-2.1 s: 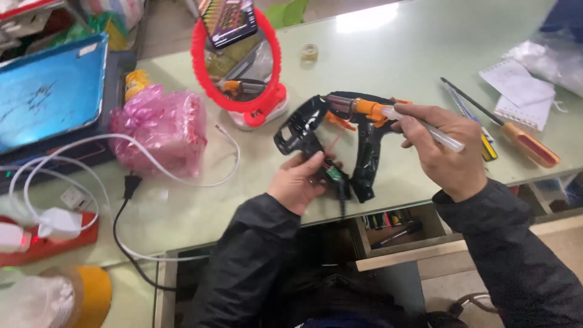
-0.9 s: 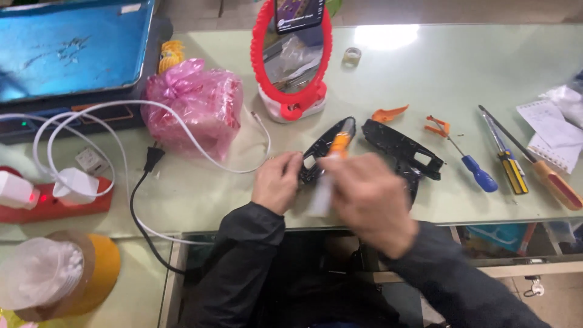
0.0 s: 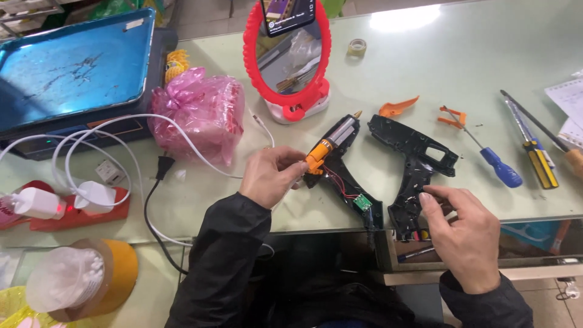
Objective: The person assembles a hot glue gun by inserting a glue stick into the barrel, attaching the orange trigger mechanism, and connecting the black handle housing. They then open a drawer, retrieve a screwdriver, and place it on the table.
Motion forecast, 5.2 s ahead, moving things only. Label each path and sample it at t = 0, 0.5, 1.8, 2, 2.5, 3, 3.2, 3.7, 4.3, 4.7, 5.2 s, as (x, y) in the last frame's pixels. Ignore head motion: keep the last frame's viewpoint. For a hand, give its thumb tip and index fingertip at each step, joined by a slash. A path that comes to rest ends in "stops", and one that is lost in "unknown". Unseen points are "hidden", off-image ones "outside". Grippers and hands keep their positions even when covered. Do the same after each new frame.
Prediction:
black glue gun housing half with circuit board: (342, 173) (342, 173) (342, 173) (342, 173) (345, 170) (354, 164) (358, 164) (355, 161) (336, 168) (333, 167) (340, 166)
silver and orange heating barrel with glue stick: (325, 148) (328, 151) (330, 153) (331, 152) (333, 151) (338, 149) (341, 150) (339, 150) (328, 154) stops
left hand: (306, 165)/(309, 161) (310, 175)/(313, 168) (309, 195)/(307, 171) (308, 194)/(309, 172) (323, 180)/(309, 171) (317, 173)/(313, 174) (320, 172)/(316, 174) (319, 175)/(315, 162) (314, 182)/(307, 171) (306, 193)/(301, 177) (317, 173)/(310, 168)
right hand: (427, 196)/(424, 192) (424, 198)/(423, 193) (390, 216)/(394, 196) (349, 201)/(353, 180) (348, 184)/(352, 181) (360, 184)/(353, 184) (361, 188)/(352, 184) (355, 188)/(344, 180) (342, 195)/(332, 176) (340, 179)/(338, 172) (346, 180)/(341, 175)

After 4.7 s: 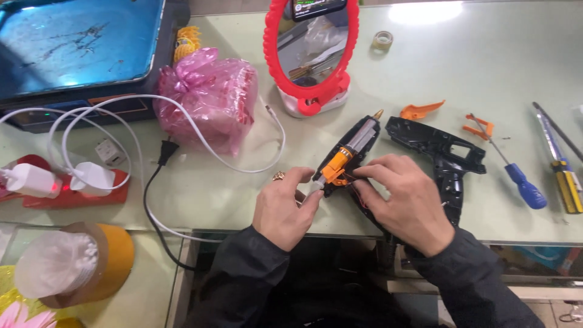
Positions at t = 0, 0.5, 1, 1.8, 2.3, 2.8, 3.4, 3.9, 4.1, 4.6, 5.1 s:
left hand: (319, 193)/(314, 175) (332, 172)/(325, 166) (334, 175)/(323, 165) (330, 182)/(319, 164) (318, 191)/(312, 173) (327, 181)/(319, 172) (331, 178)/(322, 174) (330, 177)/(328, 162) stops
right hand: (358, 182)/(357, 174) (363, 183)/(359, 178) (362, 185)/(350, 171) (359, 183)/(349, 167) (355, 187)/(346, 168) (357, 184)/(349, 170) (363, 183)/(351, 176) (363, 184)/(350, 170) (368, 184)/(361, 168) (365, 184)/(360, 177) (362, 187)/(358, 175)

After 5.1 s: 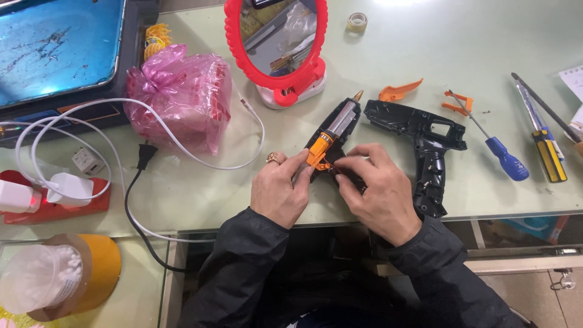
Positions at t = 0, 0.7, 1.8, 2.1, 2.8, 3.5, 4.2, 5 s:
black glue gun housing half with circuit board: (336, 157) (336, 156) (334, 159) (335, 157) (338, 159) (340, 169) (341, 170) (345, 169)
orange trigger lever: (399, 91) (399, 91) (399, 91) (399, 91) (399, 91) (399, 91) (402, 85) (421, 121)
blue-handled screwdriver: (495, 145) (495, 145) (495, 145) (495, 145) (495, 145) (516, 166) (513, 155) (509, 141)
right hand: (341, 175)/(337, 163) (336, 170)/(342, 170) (336, 186)/(332, 176) (343, 193)/(335, 171) (349, 203)/(339, 176) (487, 116)/(495, 128) (415, 88)/(416, 88) (439, 131)/(419, 148)

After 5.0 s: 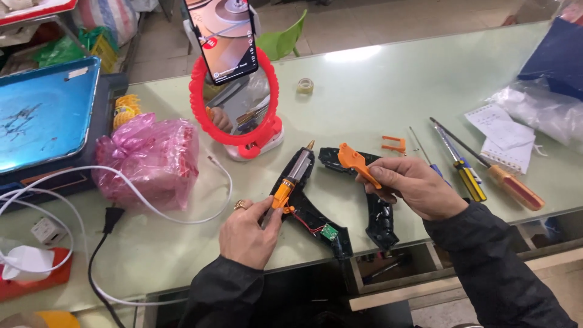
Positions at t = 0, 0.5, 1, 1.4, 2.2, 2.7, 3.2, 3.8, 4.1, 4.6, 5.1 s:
orange trigger lever: (356, 163) (331, 187) (311, 199) (308, 206) (306, 195) (301, 199) (301, 200) (300, 200) (299, 198) (298, 197) (294, 198)
right hand: (372, 170)/(360, 185) (352, 192)/(345, 197) (331, 205)/(326, 197) (324, 218)/(322, 206) (326, 199)/(323, 192) (322, 201)/(316, 195) (322, 201)/(316, 204) (315, 200)/(305, 192) (316, 194)/(308, 190) (314, 198)/(302, 187) (314, 202)/(300, 207)

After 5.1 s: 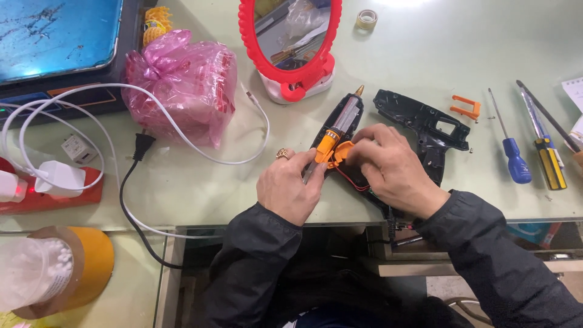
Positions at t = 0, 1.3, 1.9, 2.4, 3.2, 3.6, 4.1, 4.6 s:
black glue gun housing half with circuit board: (349, 172) (345, 171) (343, 168) (343, 167) (342, 163) stops
left hand: (322, 166)/(313, 153) (323, 168)/(312, 155) (323, 169)/(313, 158) (321, 169)/(311, 157) (324, 167)/(312, 161) (327, 166)/(314, 159) (322, 166)/(313, 156) (311, 187)/(302, 161)
right hand: (365, 159)/(347, 162) (344, 154)/(335, 148) (340, 157)/(334, 148) (339, 155)/(334, 149) (349, 156)/(342, 145) (343, 157)/(341, 153) stops

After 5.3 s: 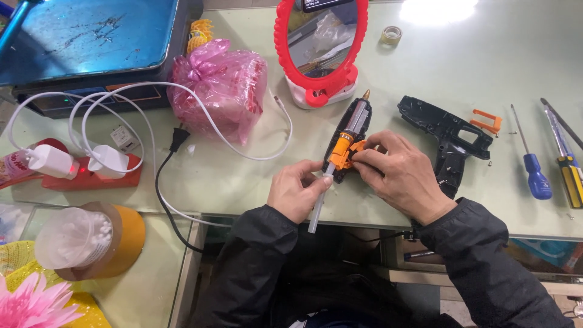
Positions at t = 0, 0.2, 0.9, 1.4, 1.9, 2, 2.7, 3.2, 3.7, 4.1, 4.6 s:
orange trigger lever: (359, 146) (359, 145) (359, 146) (359, 145) (360, 145) (359, 145) (360, 145) (372, 153) stops
left hand: (330, 179)/(323, 165) (326, 176)/(323, 162) (327, 171)/(322, 169) (327, 169)/(321, 167) (332, 167)/(323, 161) (337, 165)/(326, 153) (336, 160)/(333, 150) stops
right hand: (357, 163)/(356, 159) (357, 163)/(356, 158) (357, 163)/(355, 159) (357, 163)/(356, 158) (358, 163)/(356, 158) (358, 163)/(357, 158) (356, 161)/(355, 153) (375, 165)/(377, 144) (371, 177)/(380, 152) (387, 172)/(389, 154) (395, 164)/(388, 156)

